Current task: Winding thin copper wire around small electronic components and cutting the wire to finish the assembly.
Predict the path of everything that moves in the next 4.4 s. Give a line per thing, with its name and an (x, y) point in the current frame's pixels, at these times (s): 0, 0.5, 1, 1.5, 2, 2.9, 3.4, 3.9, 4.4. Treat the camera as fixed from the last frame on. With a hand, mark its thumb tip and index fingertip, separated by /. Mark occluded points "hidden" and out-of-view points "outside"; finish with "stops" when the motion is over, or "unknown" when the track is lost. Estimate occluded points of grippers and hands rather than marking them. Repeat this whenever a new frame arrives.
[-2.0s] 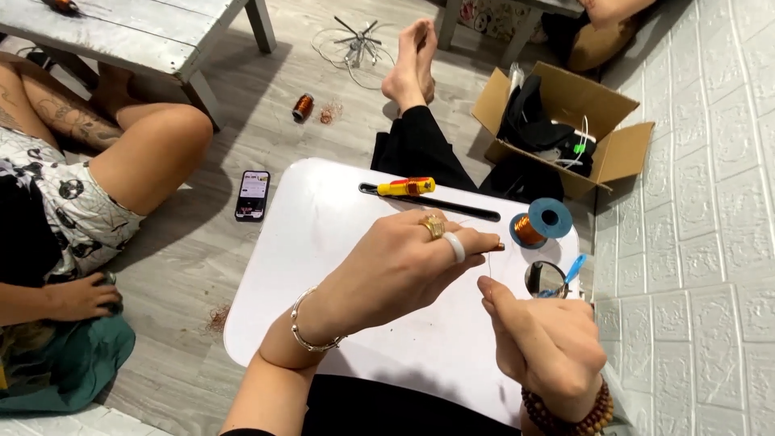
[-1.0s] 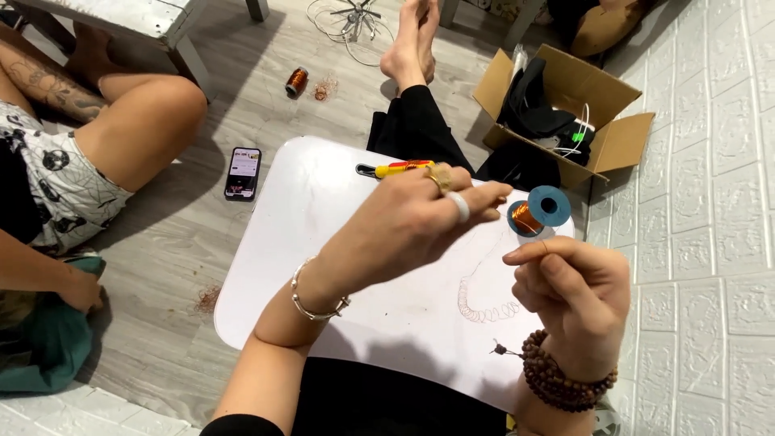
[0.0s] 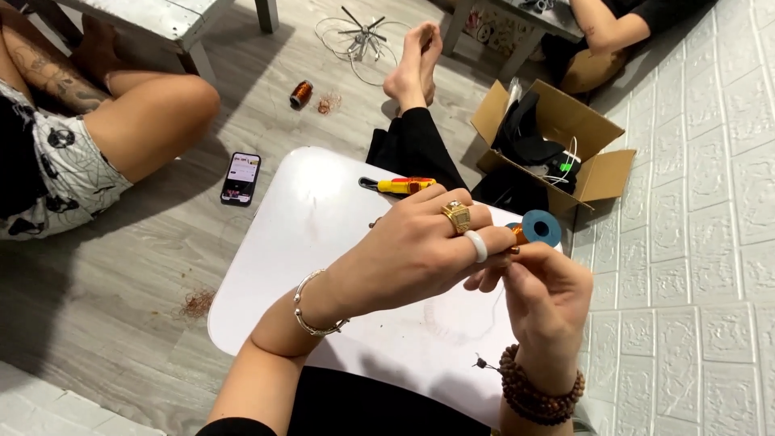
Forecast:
dark rod-shaped component with copper-wound tip: (466, 242) (442, 251) (448, 254) (441, 268) (455, 298) (484, 252) (487, 255) (490, 266) (484, 257)
thin curly strand of copper wire: (490, 305) (480, 278) (470, 253) (461, 230) (462, 248) (462, 307) (443, 320) (438, 318) (451, 300)
left hand: (508, 258)/(508, 241) (506, 264)/(515, 248) (497, 268)/(517, 257) (476, 282)/(491, 275) (472, 308)/(472, 295) (492, 270)/(498, 256) (492, 275)/(503, 256) (490, 273)/(507, 263) (487, 266)/(504, 255)
right hand: (513, 273)/(499, 264) (516, 270)/(493, 264) (482, 251)/(474, 241) (472, 225)/(462, 228) (469, 209)/(462, 216) (476, 265)/(483, 240) (484, 269)/(483, 254) (489, 261)/(484, 264) (465, 248)/(467, 248)

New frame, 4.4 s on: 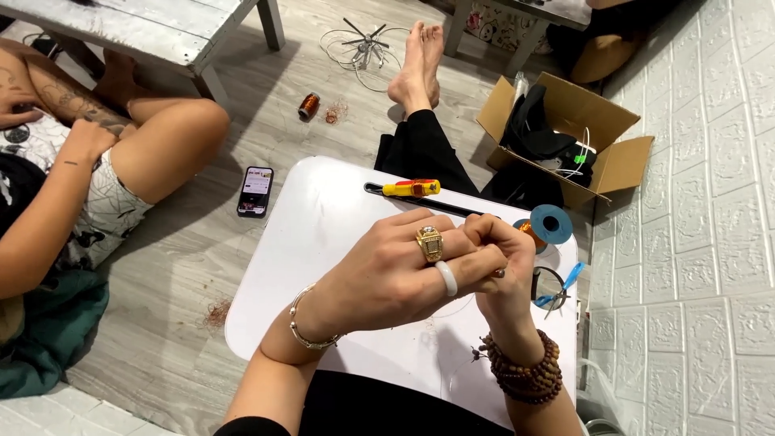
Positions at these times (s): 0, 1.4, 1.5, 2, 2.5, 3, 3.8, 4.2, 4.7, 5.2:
dark rod-shaped component with copper-wound tip: (480, 266) (454, 281) (453, 284) (445, 280) (445, 250) (473, 237) (456, 234) (464, 238) (494, 304) (493, 312)
thin curly strand of copper wire: (453, 309) hidden hidden hidden hidden (492, 333) (487, 295) (486, 326) (494, 327) (500, 301)
left hand: (484, 275)/(499, 263) (472, 284)/(491, 268) (470, 288)/(489, 270) (466, 290)/(475, 270) (464, 272)/(470, 249) (487, 255)/(503, 230) (471, 250)/(494, 213) (477, 254)/(482, 233) (486, 311)/(488, 302) (488, 321)/(490, 312)
right hand: (468, 254)/(470, 254) (475, 230)/(464, 234) (473, 228)/(462, 231) (470, 221)/(462, 226) (496, 230)/(481, 195) (491, 268)/(484, 251) (492, 267)/(493, 257) (502, 273)/(501, 269) (518, 287)/(522, 281) (505, 289)/(506, 274)

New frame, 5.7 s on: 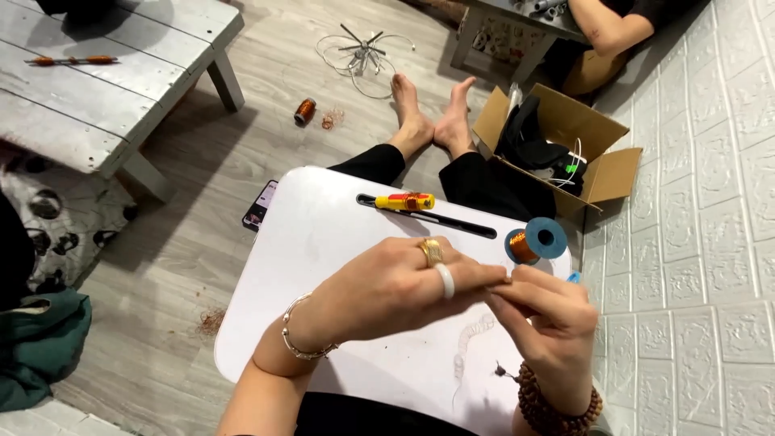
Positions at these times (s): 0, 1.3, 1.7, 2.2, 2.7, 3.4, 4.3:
dark rod-shaped component with copper-wound tip: (478, 281) (455, 241) (450, 225) (444, 229) (452, 254) (473, 255) (479, 257)
thin curly strand of copper wire: (472, 333) (497, 352) (512, 347) (508, 348) (512, 337) (511, 354) hidden
left hand: (479, 298)/(503, 271) (481, 249)/(470, 253) (466, 238)/(463, 231) (462, 243)/(461, 239) (474, 269)/(470, 263) (491, 266)/(473, 256) (497, 273)/(488, 263)
right hand: (484, 302)/(483, 294) (537, 245)/(531, 221) (574, 312)/(586, 302) (556, 334)/(568, 322) (573, 299)/(585, 265) (493, 272)/(496, 248) (511, 248)/(500, 249)

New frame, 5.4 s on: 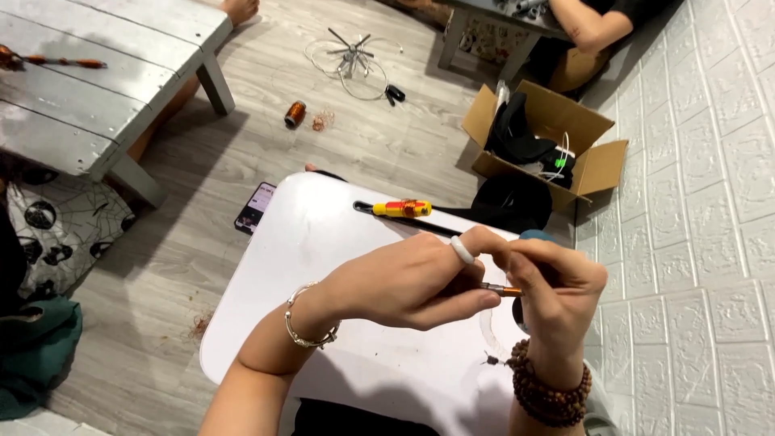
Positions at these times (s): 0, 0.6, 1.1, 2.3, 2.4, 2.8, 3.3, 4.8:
dark rod-shaped component with copper-wound tip: (482, 287) (463, 245) (438, 227) (468, 312) (466, 314) (465, 325) (459, 320) (450, 293)
thin curly strand of copper wire: (488, 325) (489, 293) (473, 264) (514, 332) (517, 332) (516, 330) (493, 357) (466, 345)
left hand: (487, 302)/(475, 294) (476, 257)/(474, 251) (458, 236)/(469, 229) (484, 322)/(445, 313) (482, 325)/(445, 316) (478, 337)/(460, 327) (471, 330)/(447, 320) (463, 312)/(479, 284)
right hand: (509, 260)/(505, 247) (476, 319)/(479, 313) (479, 294)/(480, 278) (507, 298)/(514, 279) (508, 292)/(517, 276) (496, 277)/(503, 263) (476, 309)/(478, 293) (490, 282)/(487, 274)

